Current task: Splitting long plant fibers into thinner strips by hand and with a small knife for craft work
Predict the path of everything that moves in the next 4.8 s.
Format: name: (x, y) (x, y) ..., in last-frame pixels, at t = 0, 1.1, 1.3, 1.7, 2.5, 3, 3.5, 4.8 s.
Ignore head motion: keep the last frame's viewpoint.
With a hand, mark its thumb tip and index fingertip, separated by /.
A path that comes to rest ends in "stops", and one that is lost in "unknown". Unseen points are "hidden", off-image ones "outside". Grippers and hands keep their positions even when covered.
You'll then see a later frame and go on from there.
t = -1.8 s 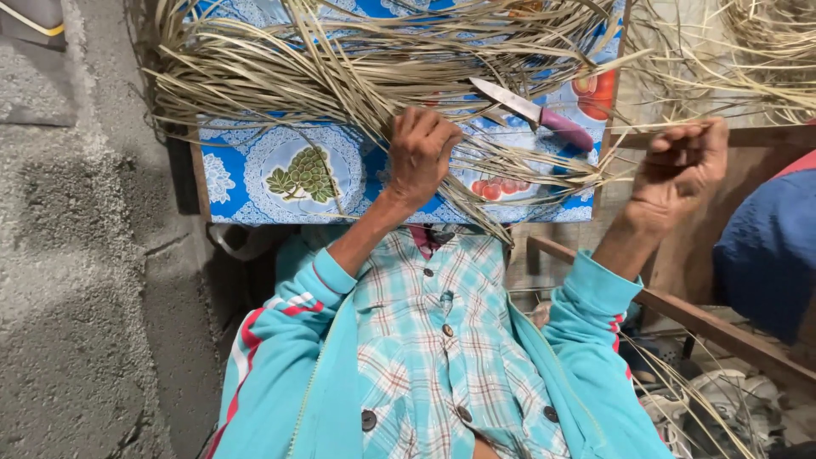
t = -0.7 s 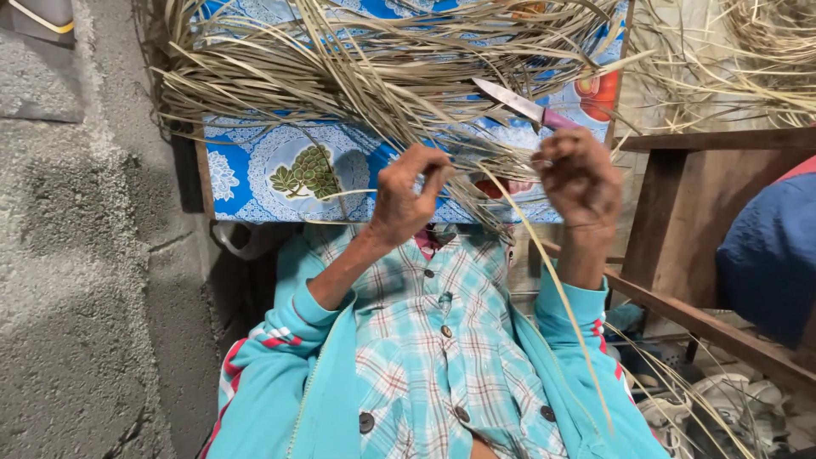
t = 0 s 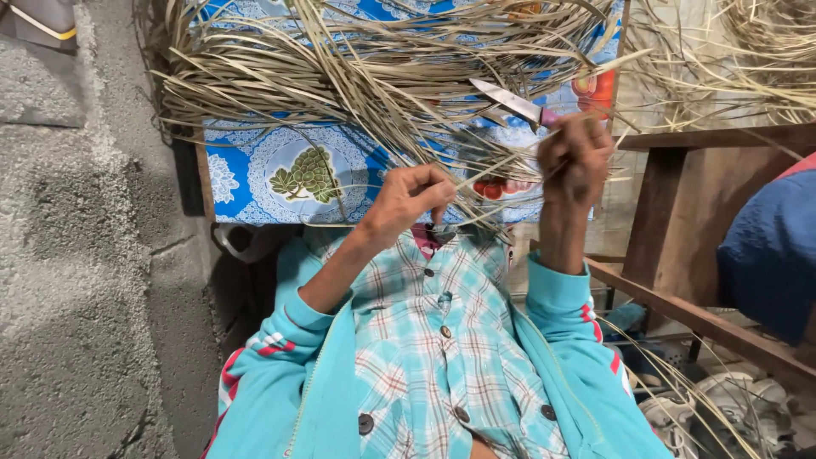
single long fiber strip: (500, 166) (438, 145) (438, 139) (242, 83) hidden hidden hidden hidden
left hand: (453, 187)/(451, 200) (260, 178)/(276, 189) (240, 171)/(256, 182) (262, 179)/(273, 167) (428, 182)/(425, 183) (427, 180)/(425, 178) (432, 177)/(433, 173) (435, 171)/(433, 169)
right hand: (565, 119)/(560, 125) (565, 91)/(556, 98) (573, 94)/(565, 98) (602, 59)/(624, 34) (444, 177)/(447, 176) stops

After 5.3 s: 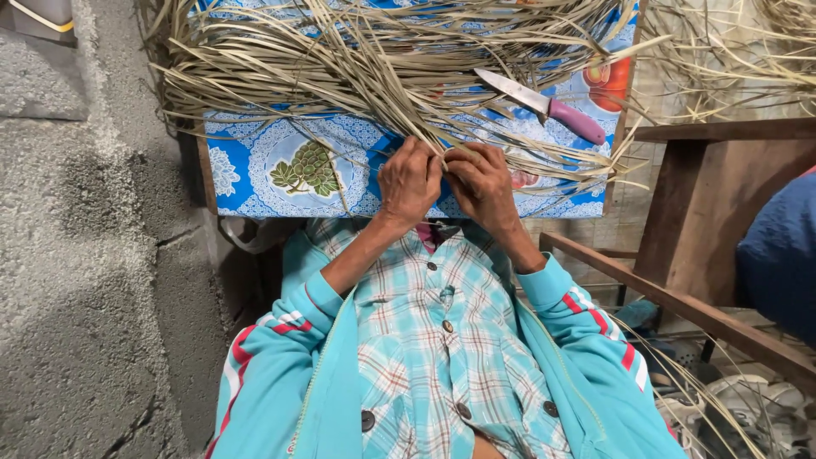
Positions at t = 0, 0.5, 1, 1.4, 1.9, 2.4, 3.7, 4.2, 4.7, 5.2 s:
partly woven bunch of fiber strips: (440, 149) (448, 152) (443, 146) (444, 144) (446, 145) (446, 147) (449, 154) (452, 161) (456, 163) (457, 155)
left hand: (436, 160)/(434, 161) (437, 158)/(436, 158) (440, 157)/(437, 160) (443, 159)/(438, 160) (444, 162)/(442, 160) (443, 162)/(442, 160) (442, 159)/(443, 158) (440, 159)/(441, 159) (445, 160)/(451, 159) (455, 159)/(459, 157)
right hand: (445, 174)/(444, 173) (462, 166)/(469, 174) (450, 163)/(453, 170) (451, 163)/(449, 170) (453, 158)/(450, 152) (450, 161)/(449, 160) (460, 167)/(466, 169) (647, 174)/(627, 169) (500, 175)/(500, 166) (457, 170)/(460, 190)

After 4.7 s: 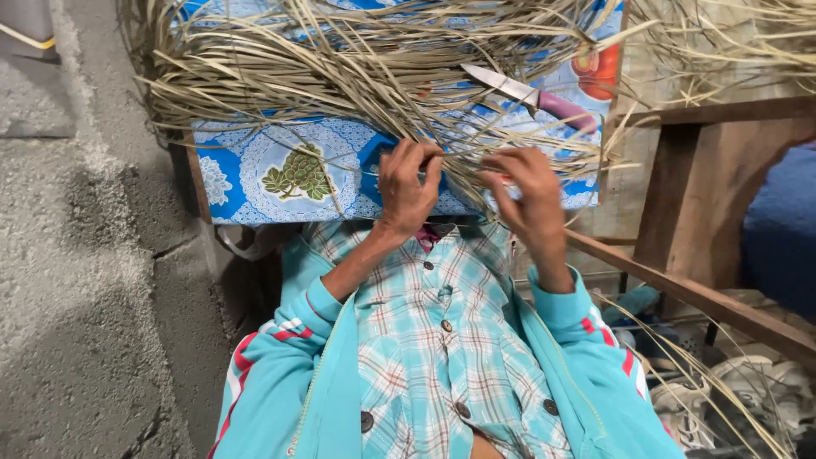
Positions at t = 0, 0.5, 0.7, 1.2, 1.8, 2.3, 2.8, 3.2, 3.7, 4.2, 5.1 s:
partly woven bunch of fiber strips: (449, 161) (447, 153) (448, 157) (434, 160) (439, 163) (452, 171) (443, 166) (426, 167) (424, 165) (441, 164) (441, 164)
single long fiber strip: hidden hidden hidden (352, 219) (352, 219) (352, 219) (352, 219) (352, 219) (322, 223) (304, 232) (460, 159)
left hand: (438, 158)/(443, 157) (446, 157)/(450, 154) (458, 170)/(442, 169) (415, 129)/(431, 144) (347, 99)/(369, 112) outside/(154, 27) (300, 108)/(283, 98) (293, 219)/(269, 212) (290, 211)/(290, 208) (337, 203)/(337, 204) (321, 164)/(318, 168)
right hand: (493, 170)/(493, 161) (449, 168)/(453, 187) (459, 167)/(464, 179) (438, 177)/(446, 186) (452, 182)/(449, 188) (469, 191)/(464, 195) (448, 190)/(450, 171) (440, 181)/(429, 168) (411, 198)/(405, 183) (366, 236)/(350, 223) (732, 145)/(707, 143)

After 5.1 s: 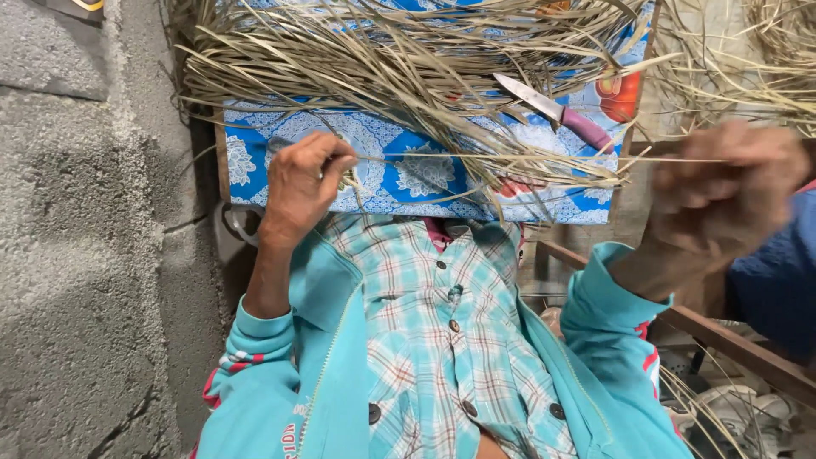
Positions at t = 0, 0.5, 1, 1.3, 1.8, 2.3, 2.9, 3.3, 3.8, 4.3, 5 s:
partly woven bunch of fiber strips: (474, 163) (474, 163) (508, 164) (510, 164) (505, 159) (502, 165) (505, 167) (498, 165) stops
single long fiber strip: (510, 157) (501, 173) (429, 194) (433, 197) (431, 199) (431, 202) (434, 192) (422, 191) stops
left hand: (353, 154)/(350, 158) (471, 168)/(467, 167) (504, 175)/(494, 174) (501, 170)/(497, 171) (493, 172)/(492, 171) (488, 178)/(485, 175) (488, 173)/(485, 176) (486, 173)/(485, 176) (489, 174)/(487, 179) (488, 177)/(483, 179) (484, 181)/(485, 177)
right hand: (764, 167)/(740, 165) (580, 150)/(577, 138) (525, 169)/(526, 169) (512, 168)/(516, 168) (507, 163)/(511, 159) (495, 183)/(499, 182) (505, 194)/(507, 196) (497, 179)/(499, 179) (496, 179)/(495, 187) (506, 178)/(505, 186) (496, 178)/(498, 172)

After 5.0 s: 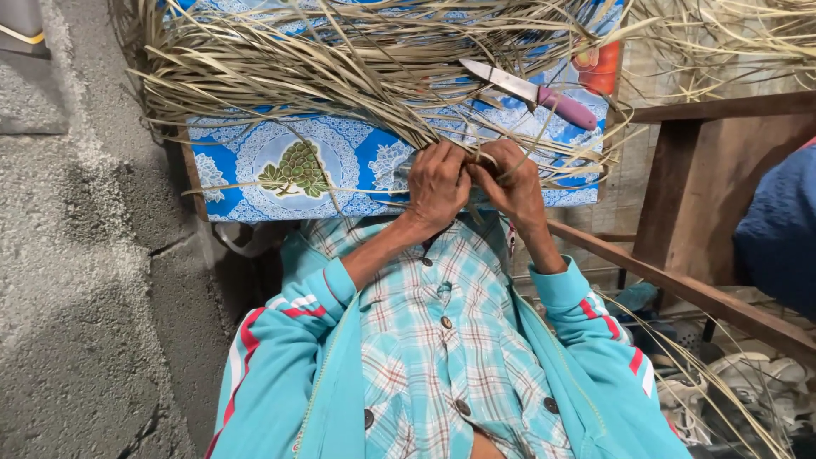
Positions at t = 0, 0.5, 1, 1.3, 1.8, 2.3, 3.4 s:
single long fiber strip: (389, 191) (389, 189) (387, 191) (388, 193) (387, 191) (389, 187) (380, 171)
left hand: (463, 170)/(463, 165) (465, 162)/(463, 164) (469, 164)/(464, 166) (470, 166)/(466, 167) (465, 169)/(464, 168) (470, 167)/(465, 169) (479, 174)/(463, 176)
right hand: (471, 166)/(472, 160) (472, 181)/(475, 178) (479, 171)/(489, 178) (479, 163)/(479, 175) (474, 170)/(484, 168) (500, 170)/(503, 162) (480, 167)/(487, 178)

